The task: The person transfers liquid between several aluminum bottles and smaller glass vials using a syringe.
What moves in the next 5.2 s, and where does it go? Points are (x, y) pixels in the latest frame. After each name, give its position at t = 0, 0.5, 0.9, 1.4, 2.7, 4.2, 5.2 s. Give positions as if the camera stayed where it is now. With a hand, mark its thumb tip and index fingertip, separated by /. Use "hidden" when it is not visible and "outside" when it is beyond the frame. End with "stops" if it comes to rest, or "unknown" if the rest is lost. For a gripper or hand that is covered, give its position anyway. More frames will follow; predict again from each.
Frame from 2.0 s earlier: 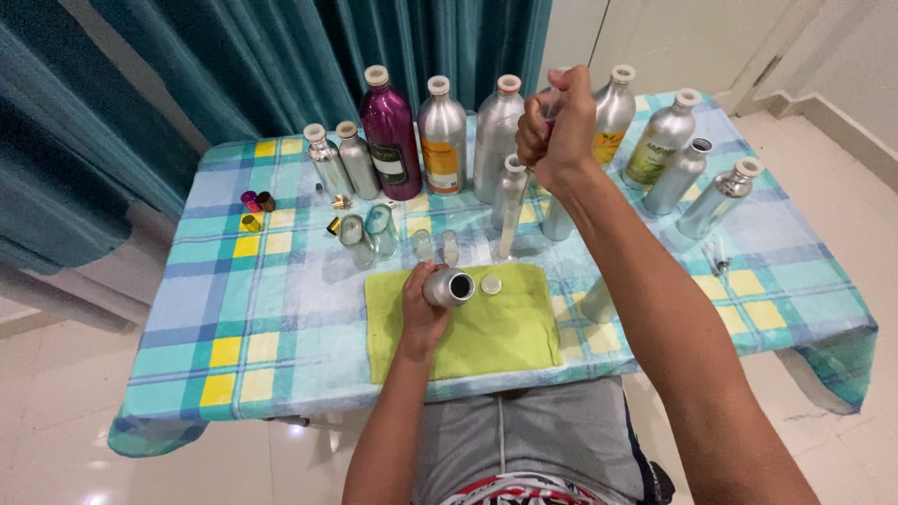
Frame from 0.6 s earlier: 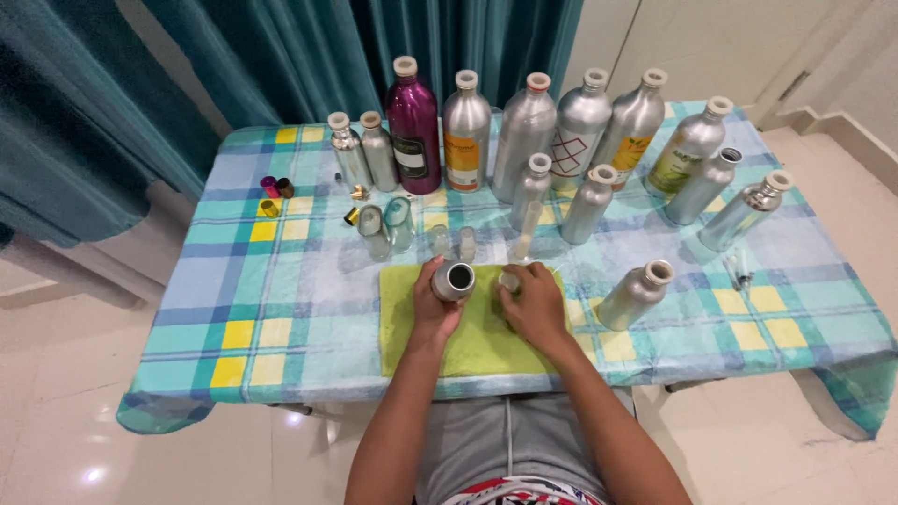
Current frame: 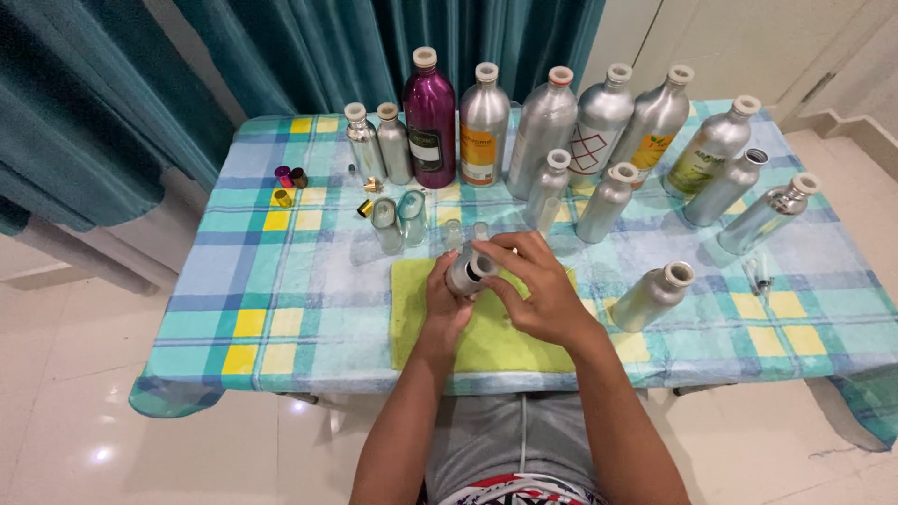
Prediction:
white plastic bottle stopper: (483, 265) (486, 270) (490, 271) (494, 271) (495, 272) (493, 276) (505, 277)
left hand: (456, 248)/(459, 262) (457, 251)/(461, 261) (459, 254)/(469, 260) (461, 251)/(464, 262) (475, 251)/(481, 264) stops
right hand: (487, 274)/(474, 243) (461, 289)/(483, 236) (472, 283)/(470, 252) (482, 288)/(481, 249) (490, 284)/(487, 257) (496, 283)/(483, 259) (493, 287)/(494, 257)

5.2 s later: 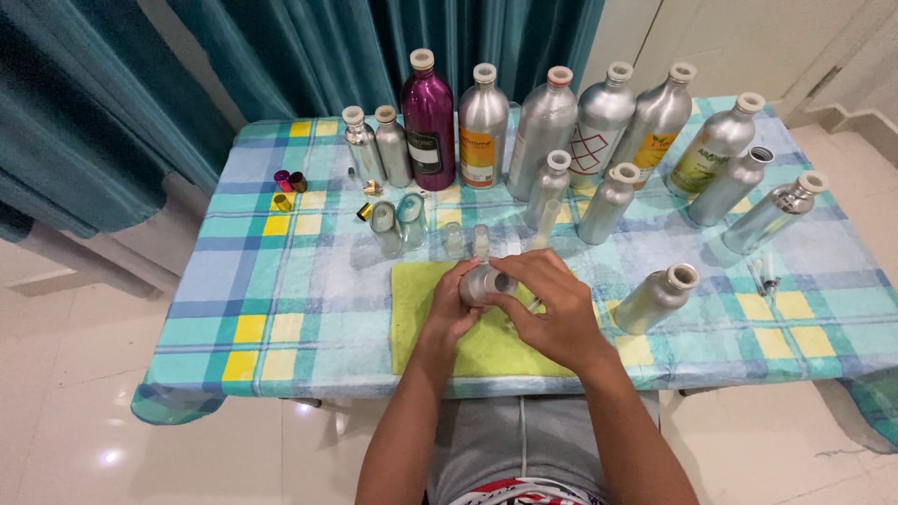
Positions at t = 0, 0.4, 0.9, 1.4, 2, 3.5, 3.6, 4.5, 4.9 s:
white plastic bottle stopper: (501, 282) (499, 282) (486, 277) (490, 282) (498, 290) (492, 292) (494, 290) (486, 295) (474, 288)
left hand: (477, 254)/(485, 270) (478, 256)/(486, 270) (479, 254)/(482, 271) (479, 255)/(485, 271) (477, 258)/(482, 268) (483, 258)/(487, 274) (484, 257)/(487, 273) (473, 259)/(476, 273) (460, 255)/(467, 267)
right hand: (490, 292)/(489, 262) (484, 292)/(494, 267) (485, 285)/(487, 288) (489, 291)/(480, 265) (463, 315)/(498, 259) (511, 295)/(482, 283) (496, 298)/(486, 271) (480, 310)/(474, 281) (462, 303)/(462, 272)

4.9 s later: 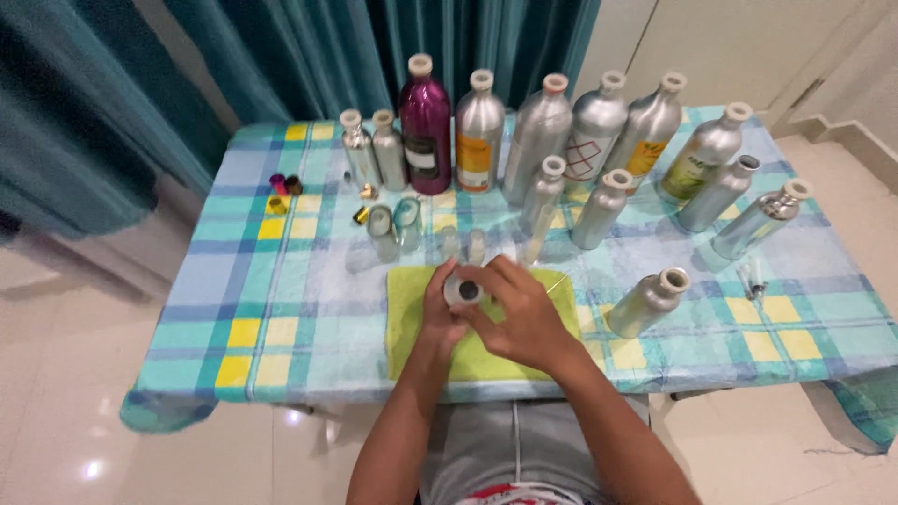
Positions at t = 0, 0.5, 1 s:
small plain aluminum bottle: (462, 289) (584, 247) (615, 245)
white plastic bottle stopper: (469, 290) (612, 194) (637, 215)
right hand: (457, 305)/(456, 274) (598, 208)/(601, 186) (614, 224)/(630, 212)

